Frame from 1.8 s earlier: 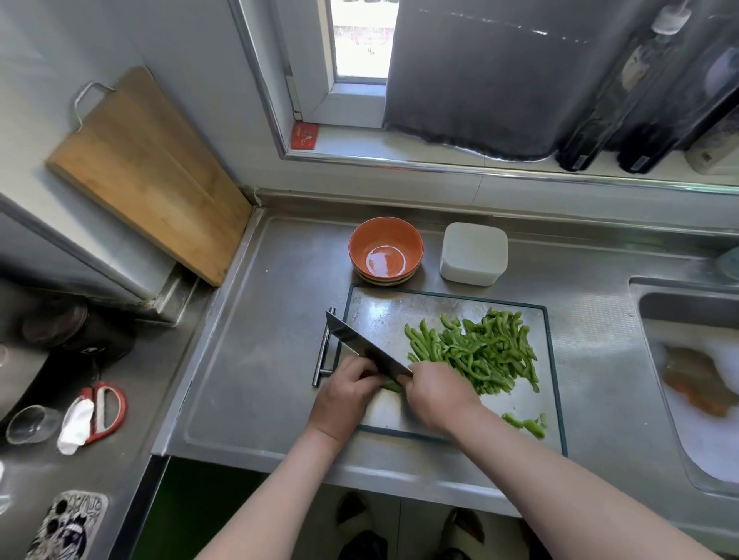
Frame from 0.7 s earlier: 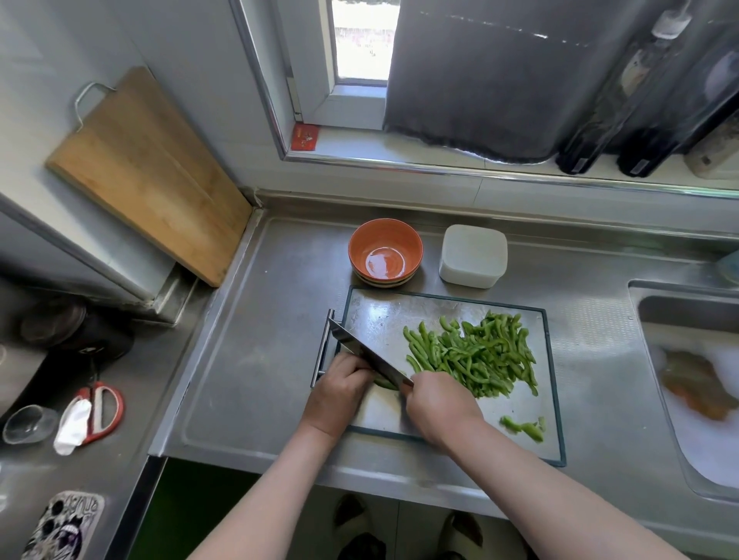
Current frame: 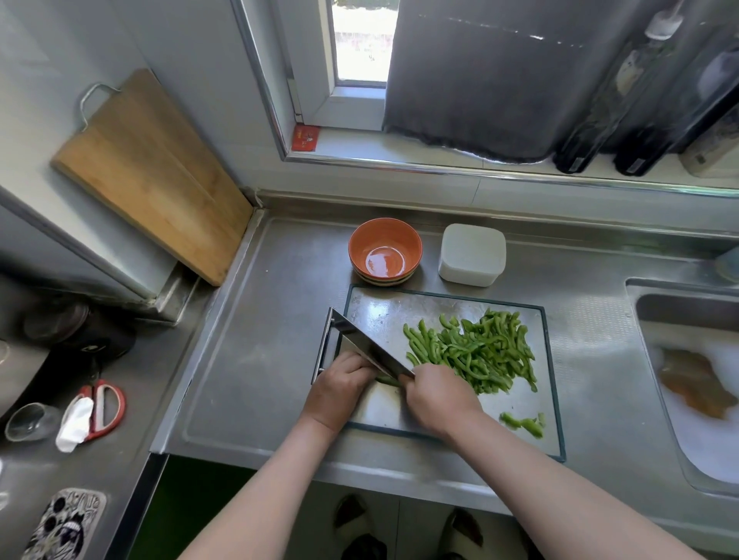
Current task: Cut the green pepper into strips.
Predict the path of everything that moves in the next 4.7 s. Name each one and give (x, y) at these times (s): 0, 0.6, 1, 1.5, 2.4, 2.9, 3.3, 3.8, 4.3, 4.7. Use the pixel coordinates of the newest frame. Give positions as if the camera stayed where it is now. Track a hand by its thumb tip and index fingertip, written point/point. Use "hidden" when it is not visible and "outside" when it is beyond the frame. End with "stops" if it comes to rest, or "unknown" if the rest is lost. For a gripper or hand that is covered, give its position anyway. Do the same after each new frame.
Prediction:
steel cleaver: (375, 350) (386, 367) (374, 357) (390, 362) (389, 366) (400, 355) (410, 351) (422, 341) (452, 311) (581, 347)
left hand: (369, 375)/(375, 375) (372, 373)/(378, 373) (371, 375)/(375, 374) (384, 376)/(387, 376) (379, 377)/(383, 377) (382, 382)/(384, 377) (375, 373)/(380, 362) (377, 341)/(380, 335) (413, 324)/(411, 331) (481, 406)/(487, 397)
right hand: (407, 375)/(414, 392) (427, 396)/(430, 412) (417, 391)/(418, 404) (423, 386)/(432, 411) (429, 395)/(433, 410) (425, 380)/(440, 403) (438, 374)/(456, 401) (444, 367)/(459, 384) (471, 338)/(470, 358) (591, 383)/(603, 415)

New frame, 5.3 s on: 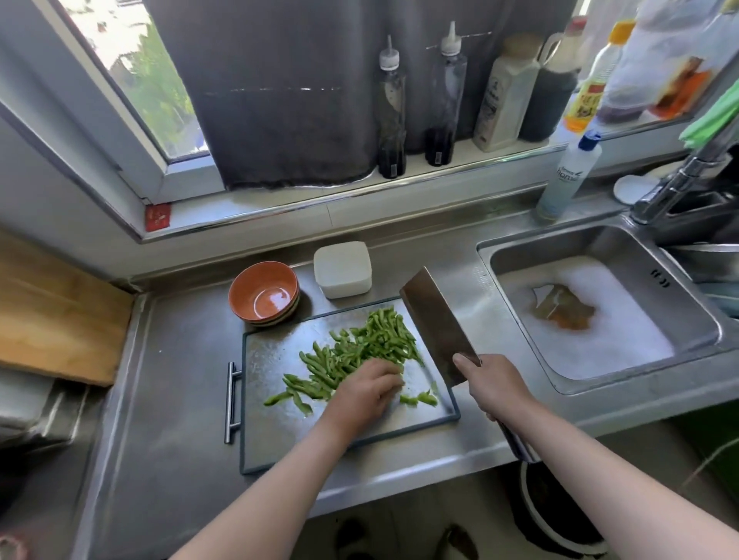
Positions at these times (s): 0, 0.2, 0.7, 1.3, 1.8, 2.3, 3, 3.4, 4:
steel cleaver: (441, 329) (458, 354) (470, 378) (463, 362) (510, 362) outside outside outside outside
left hand: (395, 381)/(399, 381) (406, 399)/(411, 396) (423, 394)/(430, 381) (440, 397)/(443, 361) (498, 389)/(511, 363) outside outside (720, 447)/(734, 439) outside
right hand: (459, 355)/(472, 382) (473, 380)/(483, 410) (475, 405)/(470, 428) (464, 390)/(461, 415) (515, 397)/(493, 420) outside outside outside outside

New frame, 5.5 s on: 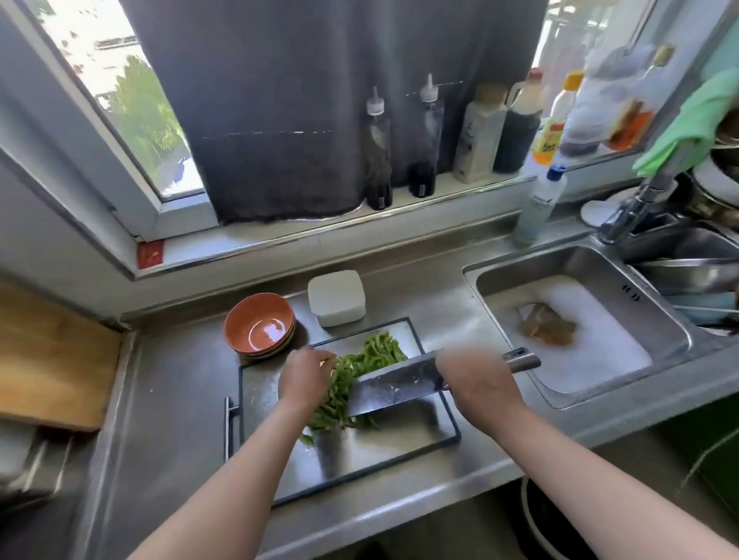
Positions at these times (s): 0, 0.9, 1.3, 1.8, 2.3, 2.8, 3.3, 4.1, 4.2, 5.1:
steel cleaver: (404, 382) outside outside (646, 324) (617, 317) (601, 316) (562, 277) (550, 303) (558, 306) (589, 308)
left hand: (332, 360)/(335, 364) outside outside/(723, 422) (669, 245)/(672, 240) (647, 226)/(641, 215) (605, 266)/(611, 260) (544, 252)/(552, 255) (572, 225)/(581, 229) (586, 226)/(598, 229) (611, 210)/(607, 212)
right hand: (465, 376)/(451, 372) outside outside (695, 319)/(692, 334) (670, 296)/(687, 304) (650, 304)/(657, 311) (596, 271)/(592, 269) (612, 283)/(613, 277) (618, 280)/(621, 278) (647, 281)/(655, 282)

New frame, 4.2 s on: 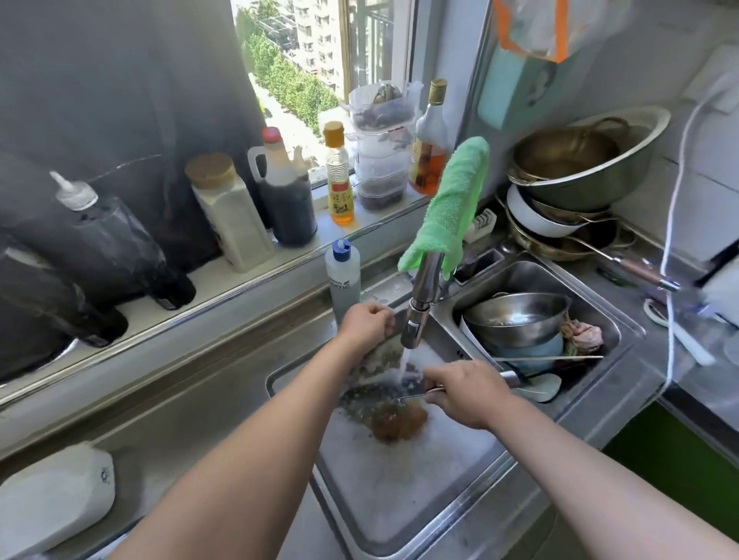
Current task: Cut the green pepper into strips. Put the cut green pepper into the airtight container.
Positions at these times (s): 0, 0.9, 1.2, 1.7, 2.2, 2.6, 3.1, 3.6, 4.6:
steel cleaver: (393, 393) (424, 386) (413, 384) (382, 430) outside outside outside outside outside
left hand: (385, 317)/(398, 321) (412, 290)/(413, 286) (369, 351)/(384, 343) (343, 472)/(356, 433) outside outside outside outside outside
right hand: (423, 391)/(429, 383) (454, 386)/(465, 381) (440, 387)/(444, 401) (405, 461)/(403, 456) outside outside outside outside outside/(9, 503)

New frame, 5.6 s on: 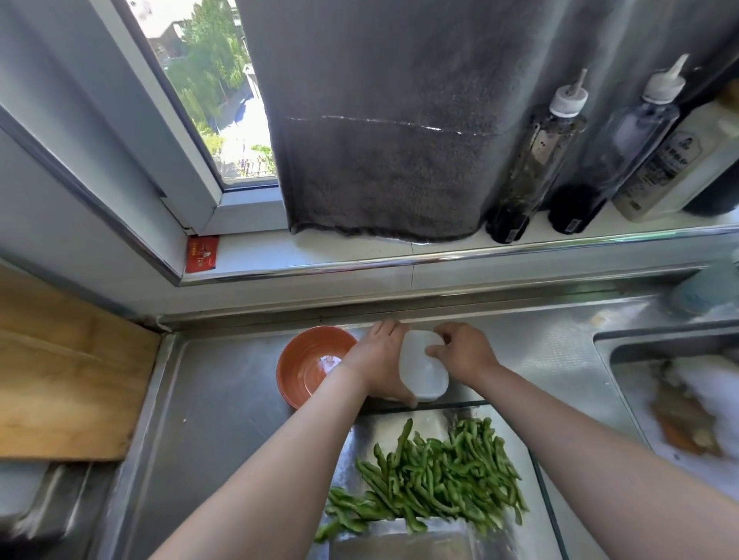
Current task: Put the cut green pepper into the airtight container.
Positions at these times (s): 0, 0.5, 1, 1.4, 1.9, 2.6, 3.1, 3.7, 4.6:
steel cleaver: (402, 546) (402, 546) (402, 546) (402, 546) (402, 546) (442, 546) (418, 549) (568, 459) (521, 479)
white square container lid: (421, 364) (421, 364) (412, 361) (469, 299) (486, 343) (484, 355) stops
left hand: (415, 401)/(405, 327) (420, 407)/(403, 329) (380, 337)/(393, 319) (428, 374)/(409, 316) (435, 389)/(423, 323) outside/(420, 559) outside (537, 528)/(518, 452) (544, 508)/(496, 421)
right hand: (429, 345)/(433, 336) (426, 342)/(433, 330) (431, 332)/(431, 330) (490, 300)/(485, 284) (494, 381)/(462, 342) outside outside (636, 542)/outside (575, 536)/outside

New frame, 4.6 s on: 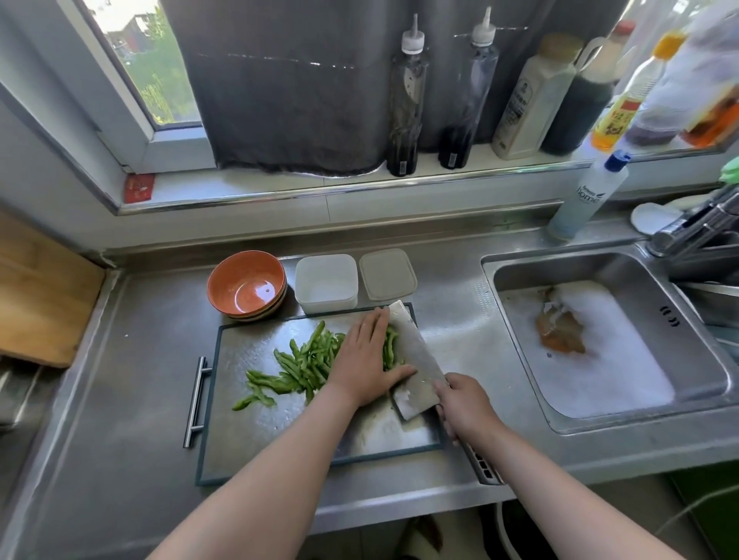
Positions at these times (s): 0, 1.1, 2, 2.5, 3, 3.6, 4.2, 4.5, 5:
steel cleaver: (413, 364) (364, 277) (420, 310) (423, 356) (386, 371) (376, 308) (362, 277) (357, 274) (370, 265)
bunch of green pepper strips: (388, 349) (342, 287) (325, 283) stops
bunch of green pepper strips: hidden (355, 362) (373, 373) (375, 359) (366, 358) (351, 291) (337, 268) (337, 272) (337, 279)
left hand: (413, 364)/(383, 307) (335, 270)/(337, 258) (386, 397)/(385, 336) (384, 364)/(369, 316) (391, 364)/(366, 314) (373, 294)/(369, 262) (337, 271)/(341, 256) (335, 273)/(342, 254) (334, 289)/(339, 282)
right hand: (437, 383)/(442, 403) (381, 287)/(376, 301) (442, 328)/(440, 348) (450, 384)/(449, 404) (404, 392)/(405, 409) (393, 323)/(389, 339) (374, 286)/(369, 305) (371, 282)/(369, 303) (390, 280)/(389, 301)

